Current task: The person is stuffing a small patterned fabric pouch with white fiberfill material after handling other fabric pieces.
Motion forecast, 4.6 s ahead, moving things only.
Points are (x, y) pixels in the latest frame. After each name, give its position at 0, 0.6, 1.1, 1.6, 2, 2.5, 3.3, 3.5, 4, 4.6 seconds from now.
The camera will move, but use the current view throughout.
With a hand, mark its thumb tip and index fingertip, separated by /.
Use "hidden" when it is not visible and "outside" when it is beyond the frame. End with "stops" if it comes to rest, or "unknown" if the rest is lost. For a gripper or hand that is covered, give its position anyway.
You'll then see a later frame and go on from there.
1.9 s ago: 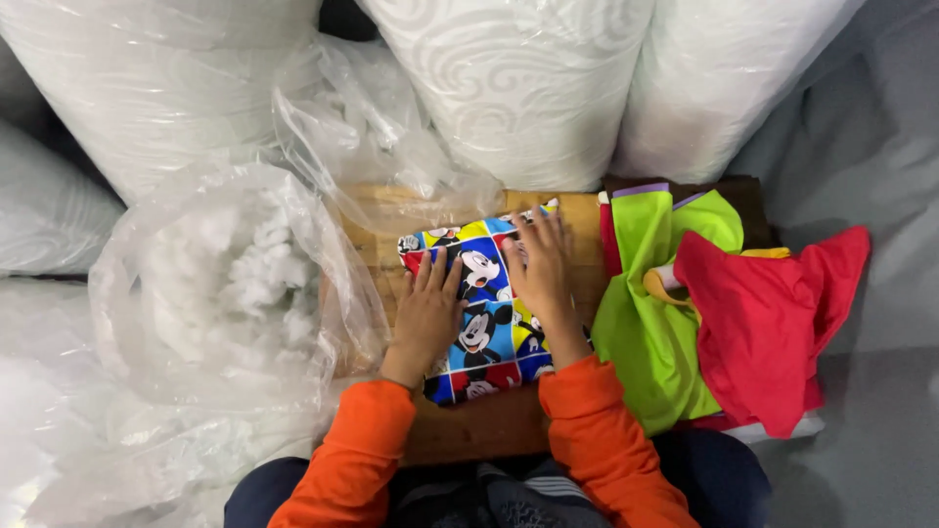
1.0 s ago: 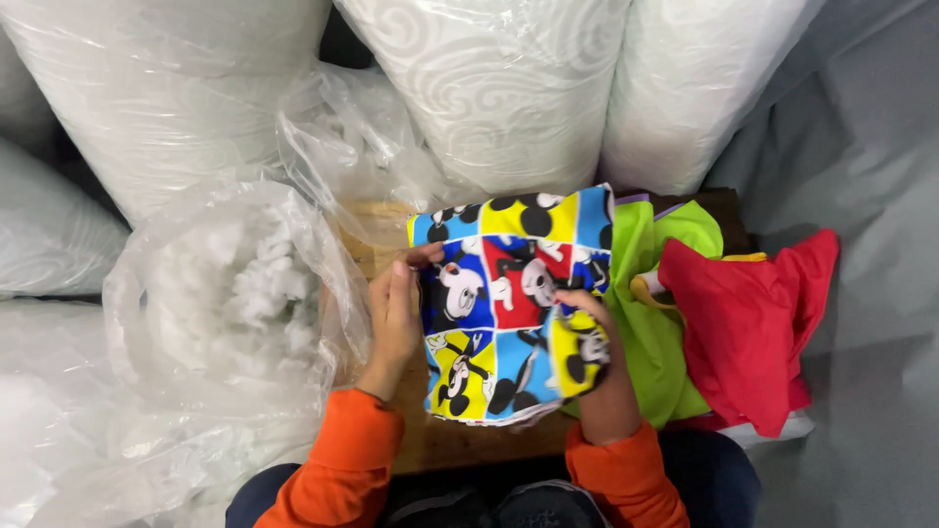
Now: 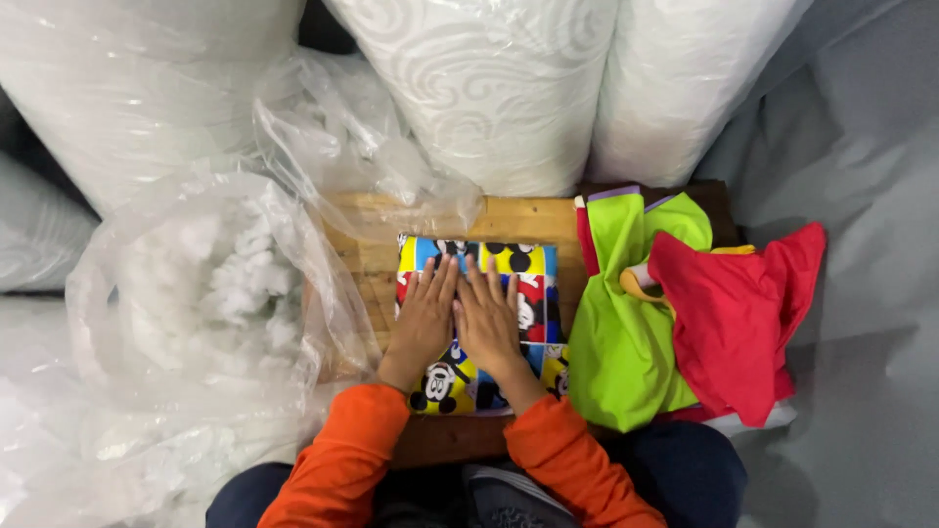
Mickey Mouse patterned fabric pouch: (480, 326) (476, 326) (482, 322) (477, 323) (487, 321) (485, 317) (495, 309) (491, 311) (513, 305) (502, 330)
left hand: (453, 305)/(457, 263) (465, 313)/(450, 269) (484, 309)/(483, 260) (463, 314)/(459, 270) (472, 317)/(471, 268) (448, 378)/(451, 386) (474, 325)/(470, 329) (466, 328)/(464, 329) (517, 342)/(515, 301) (473, 341)/(484, 292)
right hand: (454, 303)/(452, 269) (497, 281)/(505, 246) (474, 285)/(479, 246) (477, 294)/(475, 259) (526, 303)/(525, 269) (518, 409)/(521, 384) (545, 353)/(552, 332) (534, 374)/(540, 352) (585, 290)/(577, 293) (545, 320)/(540, 308)

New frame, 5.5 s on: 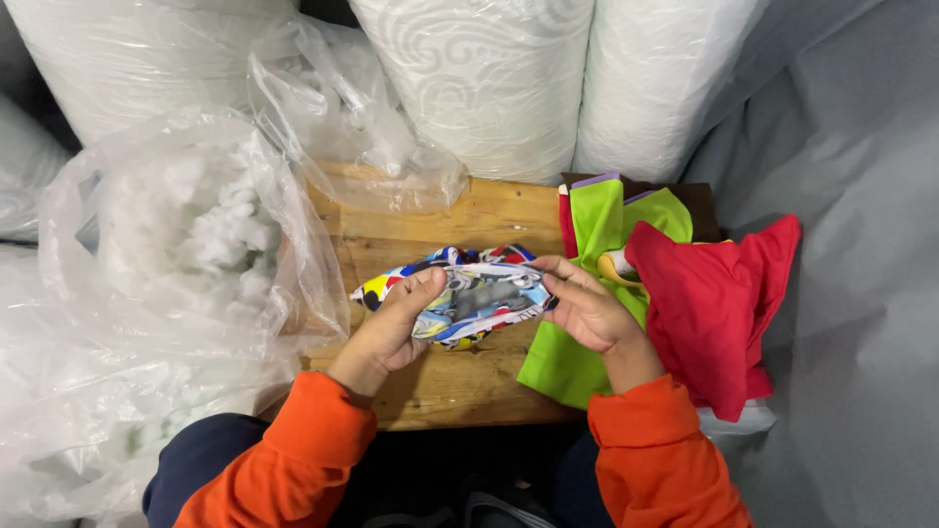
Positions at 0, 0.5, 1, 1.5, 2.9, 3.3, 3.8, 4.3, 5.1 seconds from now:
Mickey Mouse patterned fabric pouch: (467, 296) (468, 299) (487, 306) (483, 304) (483, 286) (486, 293) (472, 291) (477, 285) (468, 272)
left hand: (448, 273)/(463, 281) (467, 288)/(470, 272) (442, 269)/(450, 249) (456, 315)/(463, 266) (449, 283)/(452, 265) (449, 289)/(455, 276) (472, 314)/(460, 304) (463, 299)/(456, 273) (433, 285)/(453, 247)
right hand: (547, 278)/(534, 267) (520, 286)/(520, 270) (552, 258)/(531, 263) (470, 366)/(470, 308) (454, 349)/(477, 317) (460, 376)/(470, 333) (480, 343)/(485, 304) (478, 341)/(479, 286) (452, 341)/(463, 282)

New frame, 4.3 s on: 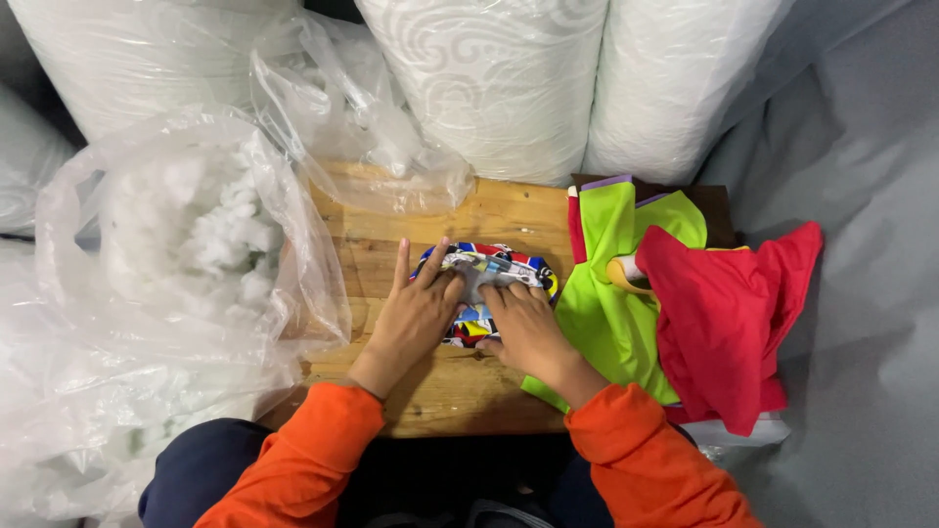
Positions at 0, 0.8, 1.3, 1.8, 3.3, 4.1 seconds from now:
Mickey Mouse patterned fabric pouch: (481, 292) (471, 280) (476, 285) (473, 276) (467, 281) (444, 279)
left hand: (466, 306)/(460, 279) (436, 292)/(456, 253) (448, 298)/(474, 274) (429, 277)/(458, 255) (464, 307)/(452, 248) (422, 262)/(417, 235)
right hand: (481, 348)/(484, 292) (453, 352)/(466, 291) (441, 363)/(455, 294) (467, 340)/(476, 279) (462, 314)/(473, 254) (464, 286)/(453, 259)

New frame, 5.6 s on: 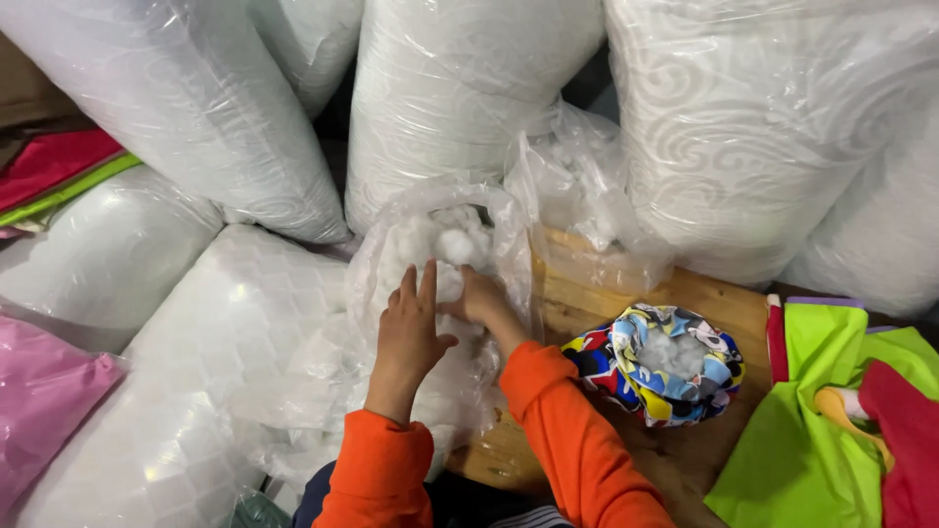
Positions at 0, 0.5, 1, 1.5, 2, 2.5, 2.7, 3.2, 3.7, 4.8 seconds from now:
Mickey Mouse patterned fabric pouch: (663, 367) (663, 367) (663, 367) (653, 376) (631, 372) (664, 378) (650, 366) (667, 380) (649, 364) (666, 383)
handful of white fiberfill: (449, 282) (494, 313) (706, 345) (679, 360) (645, 381) (698, 369) (657, 365) (676, 360) (650, 350) (676, 370)
left hand: (454, 346)/(428, 264) (520, 344)/(471, 227) (697, 344)/(711, 308) (672, 363)/(675, 337) (604, 364)/(607, 359) (669, 407)/(710, 353) (623, 365)/(643, 345) (674, 402)/(661, 307) (618, 375)/(617, 354) (612, 344)/(607, 337)
right hand: (432, 311)/(457, 270) (502, 312)/(498, 313) (731, 330)/(734, 299) (690, 389)/(685, 345) (674, 394)/(670, 381) (706, 371)/(738, 377) (673, 395)/(672, 373) (697, 382)/(702, 362) (644, 428)/(653, 382) (680, 387)/(670, 376)

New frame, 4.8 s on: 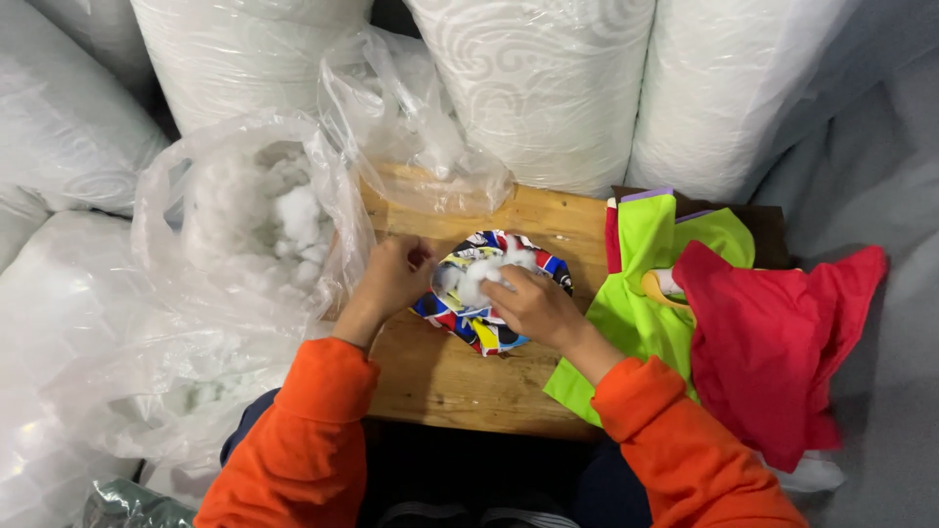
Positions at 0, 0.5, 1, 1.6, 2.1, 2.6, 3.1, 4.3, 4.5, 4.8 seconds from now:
Mickey Mouse patterned fabric pouch: (491, 293) (497, 292) (495, 290) (509, 275) (510, 281) (502, 276) (512, 278) (545, 276) (535, 279) (532, 279)
left hand: (435, 265)/(432, 259) (471, 270)/(461, 290) (460, 273)/(482, 274) (460, 282)/(470, 271) (464, 283)/(478, 284) (460, 265)/(458, 230) (467, 240)/(443, 228) (511, 292)/(505, 248) (515, 302)/(519, 250) (512, 296)/(521, 265)
right hand: (494, 293)/(483, 283) (486, 314)/(486, 315) (522, 307)/(519, 293) (495, 328)/(520, 280) (500, 344)/(514, 300) (566, 285)/(555, 268) (581, 263)/(583, 253) (527, 287)/(532, 281) (533, 280)/(528, 280) (536, 281)/(533, 282)

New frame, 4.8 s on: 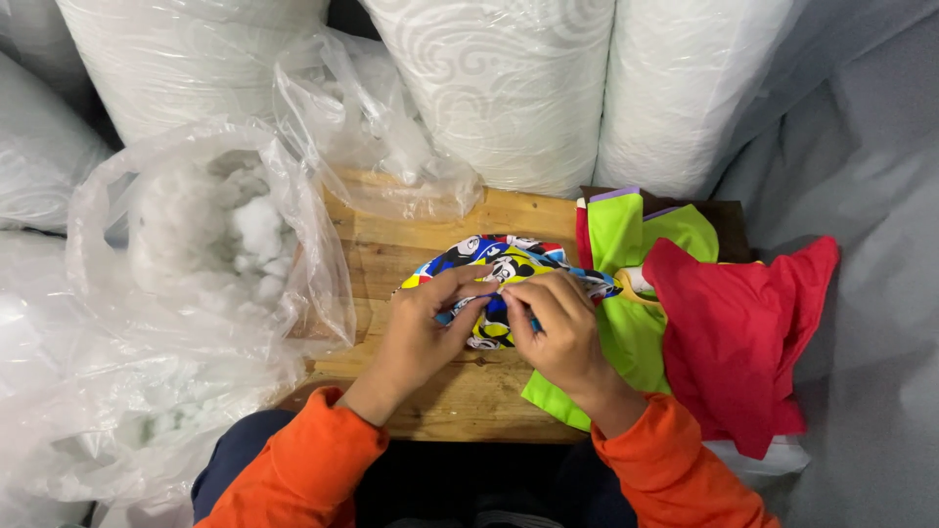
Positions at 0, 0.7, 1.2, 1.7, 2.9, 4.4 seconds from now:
Mickey Mouse patterned fabric pouch: (503, 286) (474, 289) (485, 300) (483, 300) (516, 290) (482, 269)
left hand: (484, 304)/(492, 271) (363, 230)/(350, 234) (381, 241)/(399, 258) (501, 288)/(438, 249) (501, 313)/(481, 261) (455, 301)/(456, 252)
right hand: (508, 288)/(504, 289) (586, 238)/(574, 227) (590, 295)/(578, 324) (502, 307)/(537, 251) (525, 307)/(531, 270) (469, 284)/(470, 237)

